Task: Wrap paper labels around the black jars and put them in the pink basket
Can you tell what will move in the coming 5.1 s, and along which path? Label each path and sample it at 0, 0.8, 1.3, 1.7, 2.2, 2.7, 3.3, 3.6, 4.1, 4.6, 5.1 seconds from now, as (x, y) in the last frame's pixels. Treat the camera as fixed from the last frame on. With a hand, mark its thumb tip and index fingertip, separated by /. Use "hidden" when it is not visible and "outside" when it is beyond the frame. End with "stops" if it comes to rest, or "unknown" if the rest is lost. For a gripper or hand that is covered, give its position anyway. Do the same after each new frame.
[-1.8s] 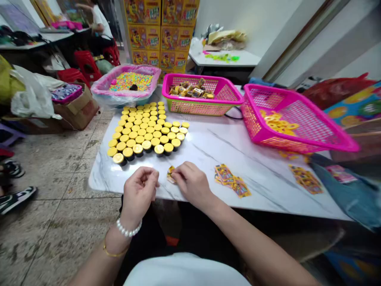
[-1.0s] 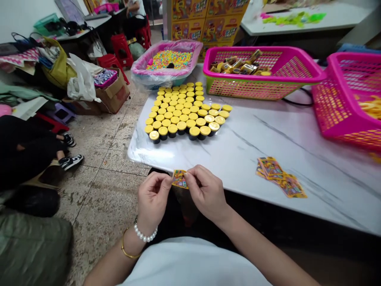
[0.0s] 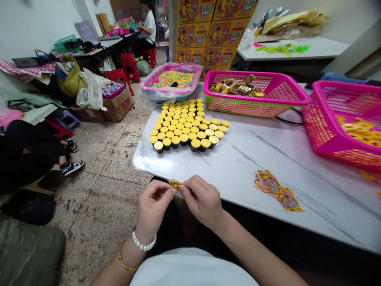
yellow printed label sleeve: (176, 188) (169, 189) (155, 181) (143, 171) (154, 172) (163, 167) (172, 163) (183, 154) (182, 160) stops
black jar with yellow lid: (159, 147) (159, 147) (159, 147) (158, 156) (165, 170) (175, 164) (177, 163) (188, 155) (185, 161) stops
left hand: (172, 186)/(169, 188) (167, 187)/(163, 187) (156, 181)/(155, 185) (139, 173)/(139, 174) (151, 172)/(151, 173) (160, 165)/(160, 169) (177, 160)/(177, 158) (186, 147)/(188, 149) (183, 153)/(185, 159) (181, 149)/(180, 158) (180, 151)/(182, 163)
right hand: (183, 185)/(182, 191) (176, 185)/(176, 192) (154, 163)/(159, 158) (157, 156)/(157, 152) (165, 171)/(167, 166) (170, 167)/(174, 160) (184, 167)/(180, 154) (196, 158)/(193, 150) (188, 165)/(189, 158) stops

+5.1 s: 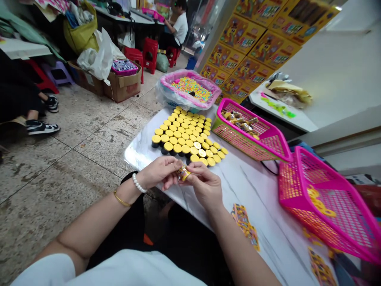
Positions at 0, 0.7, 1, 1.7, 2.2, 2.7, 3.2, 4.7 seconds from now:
yellow printed label sleeve: (182, 174) (184, 172) (288, 114) hidden hidden hidden hidden hidden
black jar with yellow lid: (184, 175) (186, 173) (291, 115) hidden hidden hidden hidden hidden
yellow printed label sleeve: hidden hidden hidden (242, 211) (188, 199) (175, 196) (153, 181) (140, 165)
left hand: (186, 162)/(179, 173) (186, 160)/(182, 175) (191, 165)/(183, 164) (200, 181)/(187, 175) (190, 205)/(183, 204) (164, 198)/(168, 202) (153, 184)/(153, 185) (138, 163)/(136, 165)
right hand: (187, 176)/(188, 170) (175, 180)/(180, 165) (272, 122)/(269, 118) (245, 211)/(245, 215) (191, 204)/(192, 195) (181, 192)/(176, 205) (160, 182)/(157, 190) (150, 168)/(151, 160)

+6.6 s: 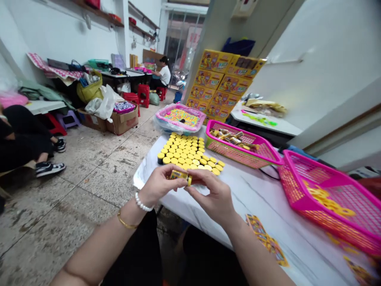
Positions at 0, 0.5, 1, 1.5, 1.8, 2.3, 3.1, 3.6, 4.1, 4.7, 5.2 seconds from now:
yellow printed label sleeve: (179, 176) (237, 169) (226, 174) (222, 171) (225, 177) (227, 179) (230, 177) (229, 178) (257, 139) hidden hidden
black jar with yellow lid: (183, 178) (239, 171) (228, 176) (225, 173) (227, 178) (229, 181) (232, 179) (231, 178) (257, 137) hidden hidden
yellow printed label sleeve: hidden hidden hidden hidden hidden hidden hidden hidden hidden (257, 223) (228, 170)
yellow printed label sleeve: hidden hidden hidden hidden hidden hidden hidden hidden hidden (257, 231) (233, 200)
left hand: (190, 183)/(187, 175) (248, 170)/(237, 170) (233, 165)/(224, 173) (228, 170)/(224, 171) (227, 171)/(221, 179) (231, 163)/(222, 178) (238, 167)/(225, 179) (235, 163)/(225, 180) (233, 162)/(227, 167) (236, 171)/(228, 180) (227, 174)/(223, 175)
right hand: (188, 185)/(186, 173) (240, 179)/(246, 172) (227, 183)/(234, 177) (231, 178)/(230, 174) (229, 179)/(229, 179) (236, 181)/(233, 179) (239, 180)/(237, 176) (226, 181)/(231, 172) (263, 136)/(267, 133) (255, 212)/(253, 213) (227, 172)/(230, 167)

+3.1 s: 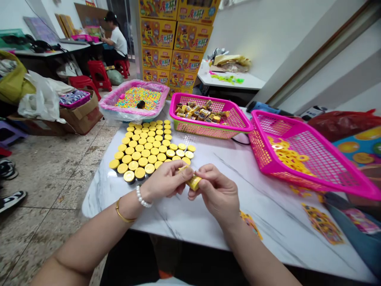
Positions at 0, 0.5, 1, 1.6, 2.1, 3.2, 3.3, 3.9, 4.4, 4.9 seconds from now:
yellow printed label sleeve: (190, 179) (189, 181) (219, 112) hidden hidden hidden hidden hidden hidden hidden
black jar with yellow lid: (192, 181) (190, 181) (218, 110) hidden hidden hidden hidden hidden hidden hidden
yellow printed label sleeve: hidden hidden hidden (228, 208) (190, 164) (193, 184) (193, 182) (194, 180) (204, 170) (185, 162)
yellow printed label sleeve: hidden hidden hidden (229, 216) (202, 198) stops
left hand: (195, 166)/(187, 179) (190, 162)/(186, 180) (188, 161)/(189, 159) (195, 170)/(192, 176) (189, 171)/(186, 171) (191, 177)/(181, 185) (189, 174)/(180, 184) (190, 176)/(187, 180) (188, 166)/(186, 175) (187, 167)/(184, 168)
right hand: (200, 181)/(197, 175) (186, 185)/(190, 172) (224, 108)/(229, 102) (226, 196)/(224, 198) (189, 167)/(193, 158) (198, 183)/(198, 180) (192, 179)/(193, 183) (195, 175)/(204, 190) (203, 163)/(202, 178) (189, 161)/(190, 177)

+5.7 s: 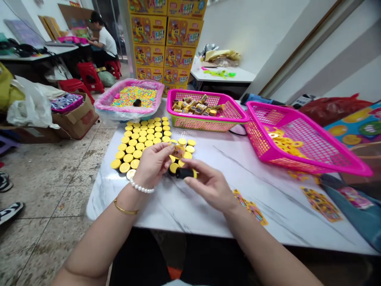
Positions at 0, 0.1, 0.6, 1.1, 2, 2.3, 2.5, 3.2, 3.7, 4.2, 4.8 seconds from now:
yellow printed label sleeve: (179, 150) (184, 156) (186, 159) (188, 162) (189, 160) (187, 160) (189, 162) (190, 161) (190, 166) (188, 157) hidden
black jar with yellow lid: (186, 173) (198, 165) (201, 162) (201, 164) (198, 163) (193, 161) (193, 164) (193, 163) (190, 168) (187, 160) hidden
left hand: (178, 145)/(174, 150) (185, 149)/(179, 155) (189, 154)/(184, 160) (192, 154)/(187, 164) (193, 154)/(191, 158) (199, 161)/(195, 159) (192, 153)/(193, 160) (200, 163)/(192, 165) (195, 155)/(189, 172) (194, 158)/(194, 172) (198, 162)/(192, 167)
right hand: (185, 180)/(180, 167) (193, 172)/(191, 159) (197, 166)/(194, 152) (195, 168)/(192, 152) (199, 168)/(197, 159) (196, 169)/(197, 158) (195, 170)/(197, 161) (200, 163)/(195, 163) (194, 170)/(195, 166) (191, 158)/(191, 150) (196, 183)/(196, 184)

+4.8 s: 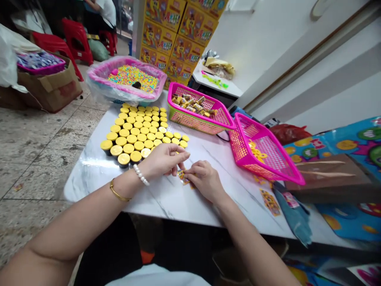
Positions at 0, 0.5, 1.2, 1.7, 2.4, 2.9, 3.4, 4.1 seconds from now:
yellow printed label sleeve: (184, 176) (193, 153) (196, 146) (196, 146) (196, 148) (183, 140) (185, 143) (189, 145)
black jar with yellow lid: hidden hidden hidden hidden hidden (172, 154) (195, 146) (197, 148)
left hand: (196, 154)/(188, 158) (194, 150)/(185, 157) (187, 147)/(184, 150) (189, 145)/(183, 148) (196, 149)/(184, 153) (184, 135)/(177, 139) (187, 141)/(179, 144) (190, 140)/(183, 146)
right hand: (185, 174)/(184, 176) (199, 153)/(198, 156) (189, 150)/(191, 151) (190, 149)/(190, 153) (187, 150)/(188, 156) (170, 167)/(169, 162) (199, 149)/(198, 142) (195, 151)/(199, 146)

